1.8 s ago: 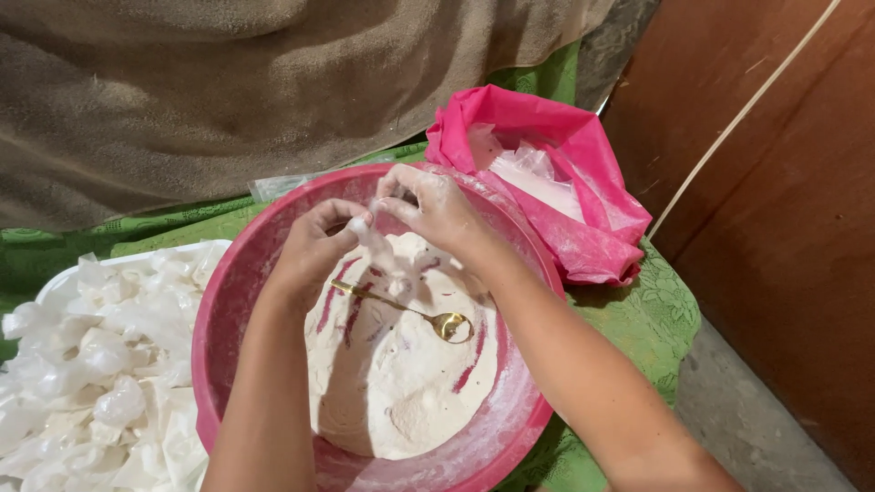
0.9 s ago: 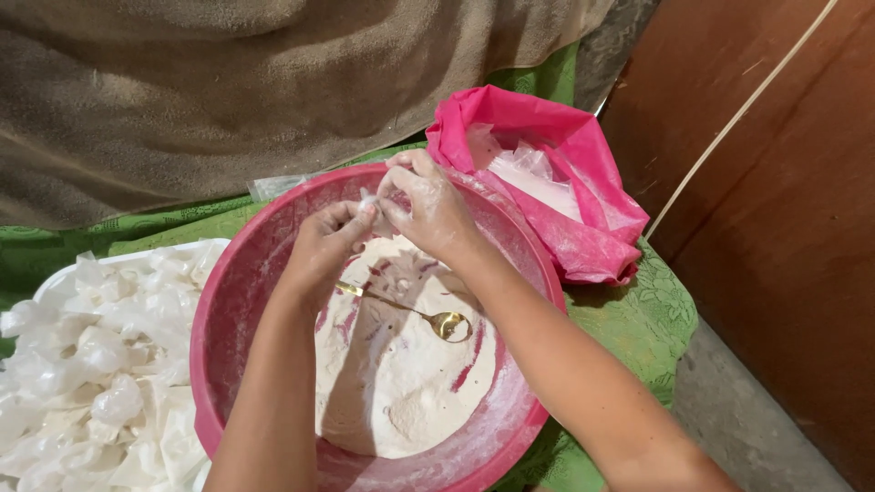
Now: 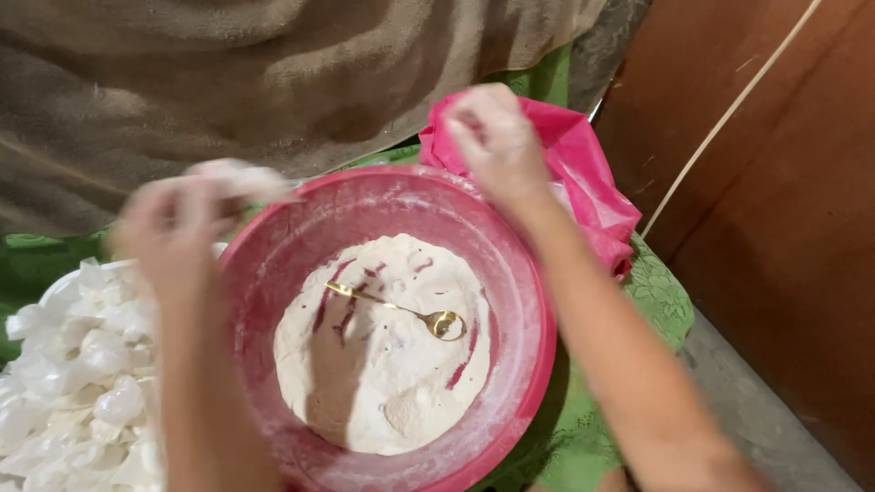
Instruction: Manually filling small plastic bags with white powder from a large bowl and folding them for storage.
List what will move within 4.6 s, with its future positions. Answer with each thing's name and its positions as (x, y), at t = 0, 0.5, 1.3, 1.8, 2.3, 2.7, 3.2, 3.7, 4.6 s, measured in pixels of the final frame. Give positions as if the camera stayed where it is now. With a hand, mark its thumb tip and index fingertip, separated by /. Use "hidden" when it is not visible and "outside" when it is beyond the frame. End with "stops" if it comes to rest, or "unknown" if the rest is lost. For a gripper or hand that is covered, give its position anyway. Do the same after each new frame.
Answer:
gold metal spoon: (401, 307) (401, 307) (401, 307) (401, 307) (401, 307) (401, 307) (356, 290) (345, 297) (388, 207)
small clear plastic bag: hidden (526, 188) (357, 218) (336, 248) (353, 264) (319, 220) (274, 225) (305, 242) (283, 241)
left hand: (205, 183)/(215, 193) (135, 409)/(131, 446) (324, 181)/(353, 194) (320, 207)/(321, 210) (363, 227)/(360, 218) (270, 188)/(283, 192) (252, 178)/(261, 196) (303, 205)/(318, 223) (260, 189)/(277, 228)
right hand: (457, 123)/(453, 129) (544, 215)/(547, 218) (336, 253)/(334, 239) (369, 268)/(360, 253) (370, 186)/(363, 165) (354, 268)/(371, 253) (370, 303)/(367, 289) (369, 314)/(362, 308) (398, 180)/(395, 187)

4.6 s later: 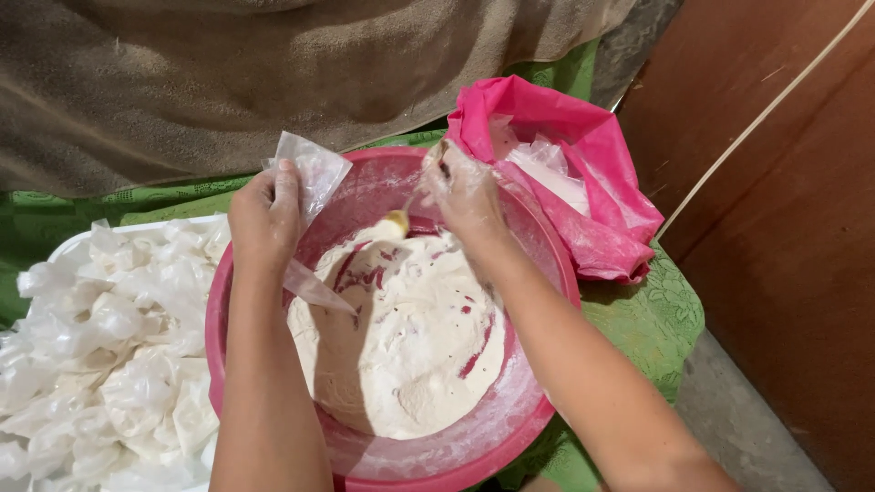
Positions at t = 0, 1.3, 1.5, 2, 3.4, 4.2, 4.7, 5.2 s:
gold metal spoon: (417, 191) (450, 159) (450, 161) (444, 162) (421, 158) (425, 299) stops
small clear plastic bag: (304, 219) (312, 255) (315, 251) (317, 258) (348, 251) (357, 224) (380, 218) (391, 201)
left hand: (284, 164)/(297, 205) (314, 202)/(315, 247) (314, 196)/(317, 241) (323, 202)/(326, 243) (337, 174)/(351, 201) (324, 165)/(334, 163) (382, 198)/(375, 193) (413, 240)/(405, 213)
right hand: (427, 164)/(423, 172) (500, 122)/(488, 126) (499, 122)/(487, 127) (496, 124)/(484, 130) (460, 132)/(438, 140) (381, 187)/(381, 174) (395, 169)/(402, 176) (409, 177)/(402, 168)

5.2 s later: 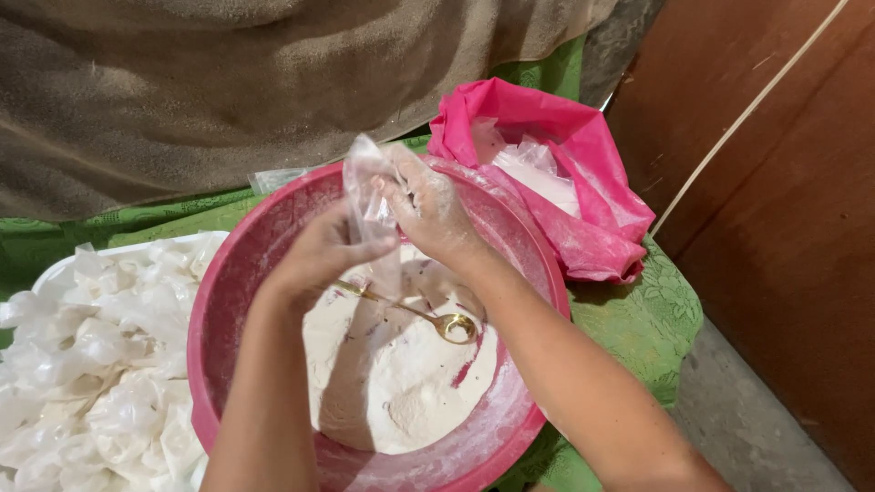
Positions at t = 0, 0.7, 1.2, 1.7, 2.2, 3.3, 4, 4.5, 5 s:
small clear plastic bag: (373, 212) (379, 222) (343, 204) (338, 207) (368, 192) hidden hidden hidden hidden
small clear plastic bag: hidden hidden hidden hidden hidden (530, 183) (467, 142) (334, 245) (315, 260)
left hand: (397, 251)/(389, 223) (368, 262)/(354, 243) (313, 175)/(323, 183) (346, 207)/(341, 186) (368, 200)/(362, 195) (180, 379)/(165, 388) (382, 202)/(403, 251) (298, 191)/(314, 182) (313, 183)/(311, 197)
right hand: (390, 187)/(382, 178) (416, 183)/(401, 187) (373, 248)/(360, 236) (347, 217)/(347, 190) (382, 200)/(381, 190) (552, 221)/(540, 211) (478, 130)/(472, 135) (361, 283)/(356, 274) (385, 248)/(386, 239)

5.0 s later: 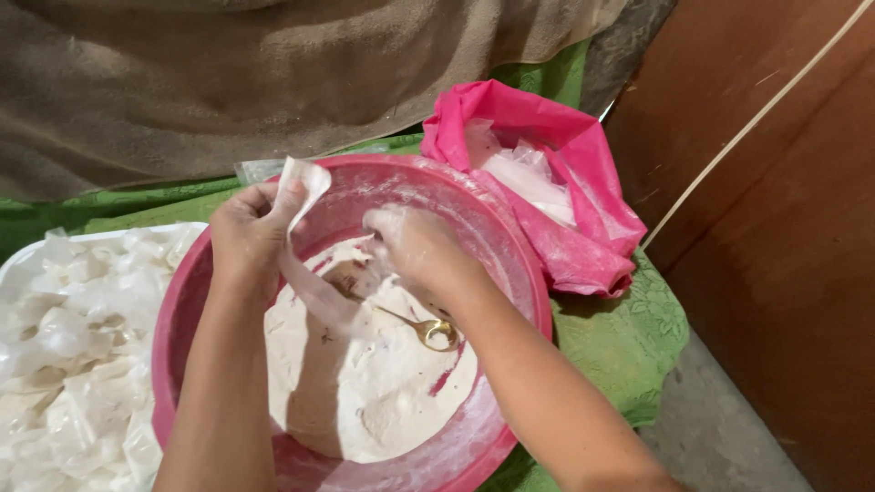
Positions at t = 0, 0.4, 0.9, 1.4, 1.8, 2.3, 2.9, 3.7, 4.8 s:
small clear plastic bag: (297, 260) (319, 251) (346, 222) (343, 228) (343, 218) (342, 217) (338, 212) (331, 232) (302, 246)
left hand: (297, 181)/(296, 194) (309, 189)/(316, 227) (336, 195)/(337, 227) (354, 204)/(349, 235) (295, 223)/(280, 234) (348, 227)/(343, 221) (325, 228)/(329, 217) (331, 180)/(352, 194) (303, 180)/(321, 205)
right hand: (370, 250)/(371, 240) (367, 183)/(361, 178) (368, 187)/(358, 178) (356, 224)/(352, 217) (405, 179)/(397, 171) (366, 216)/(356, 212) (370, 200)/(364, 189) (349, 205)/(336, 185) (362, 293)/(368, 283)

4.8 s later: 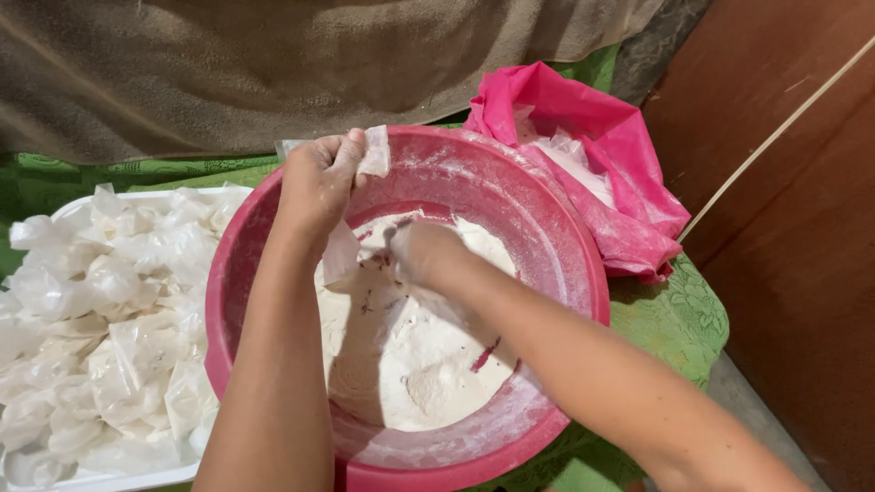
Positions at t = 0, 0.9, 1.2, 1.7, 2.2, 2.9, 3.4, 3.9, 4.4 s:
gold metal spoon: hidden (394, 275) (432, 197) (476, 131) (464, 140) (452, 147) (402, 202) (402, 208) (454, 206)
small clear plastic bag: (351, 205) (357, 208) (343, 218) (348, 230) (348, 245) (355, 254) (380, 249) (381, 245) (352, 249)
left hand: (359, 136)/(372, 165) (363, 146)/(377, 169) (345, 157)/(361, 169) (357, 162)/(371, 185) (369, 169)/(382, 194) (375, 206)/(352, 214) (397, 230)/(394, 229) (384, 236)/(383, 229) (376, 194)/(377, 196)
right hand: (400, 267)/(404, 259) (391, 246)/(394, 260) (450, 149)/(439, 156) (523, 100)/(513, 101) (507, 105)/(495, 110) (484, 110)/(470, 116) (398, 164)/(402, 154) (395, 174)/(401, 141) (443, 156)/(457, 169)

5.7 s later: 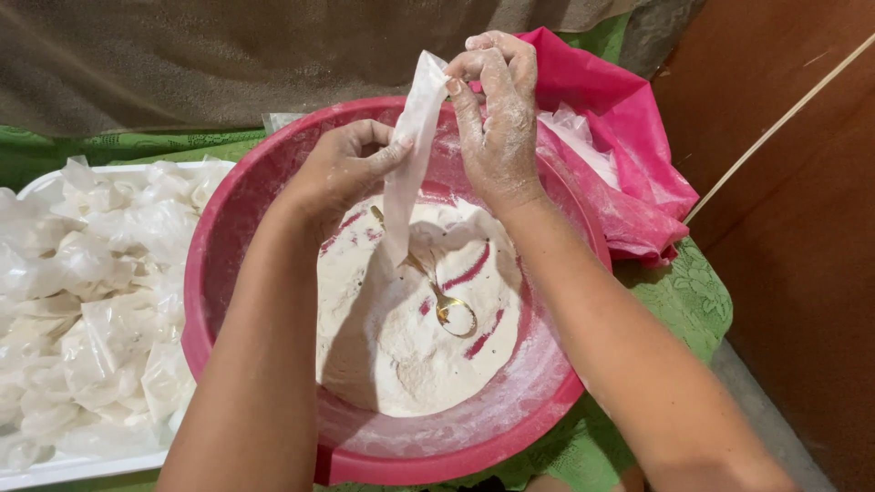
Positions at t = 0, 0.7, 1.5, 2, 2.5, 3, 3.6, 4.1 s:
gold metal spoon: (431, 279) (431, 279) (431, 279) (431, 279) (431, 279) (443, 286) (460, 197) (388, 177)
small clear plastic bag: (410, 153) (366, 159) (390, 157) (384, 151) (355, 137) (348, 116) (340, 114) (324, 103)
left hand: (410, 149)/(405, 154) (374, 134)/(366, 159) (387, 145)/(391, 147) (334, 161)/(319, 179) (364, 164)/(356, 147) (359, 149)/(345, 136) (355, 139)/(339, 131) (356, 104)/(321, 107)
right hand: (453, 82)/(448, 77) (434, 112)/(456, 136) (433, 118)/(432, 114) (433, 115)/(424, 114) (418, 156)/(411, 143) (406, 245)/(409, 236) (441, 134)/(442, 132) (424, 138)/(425, 165)

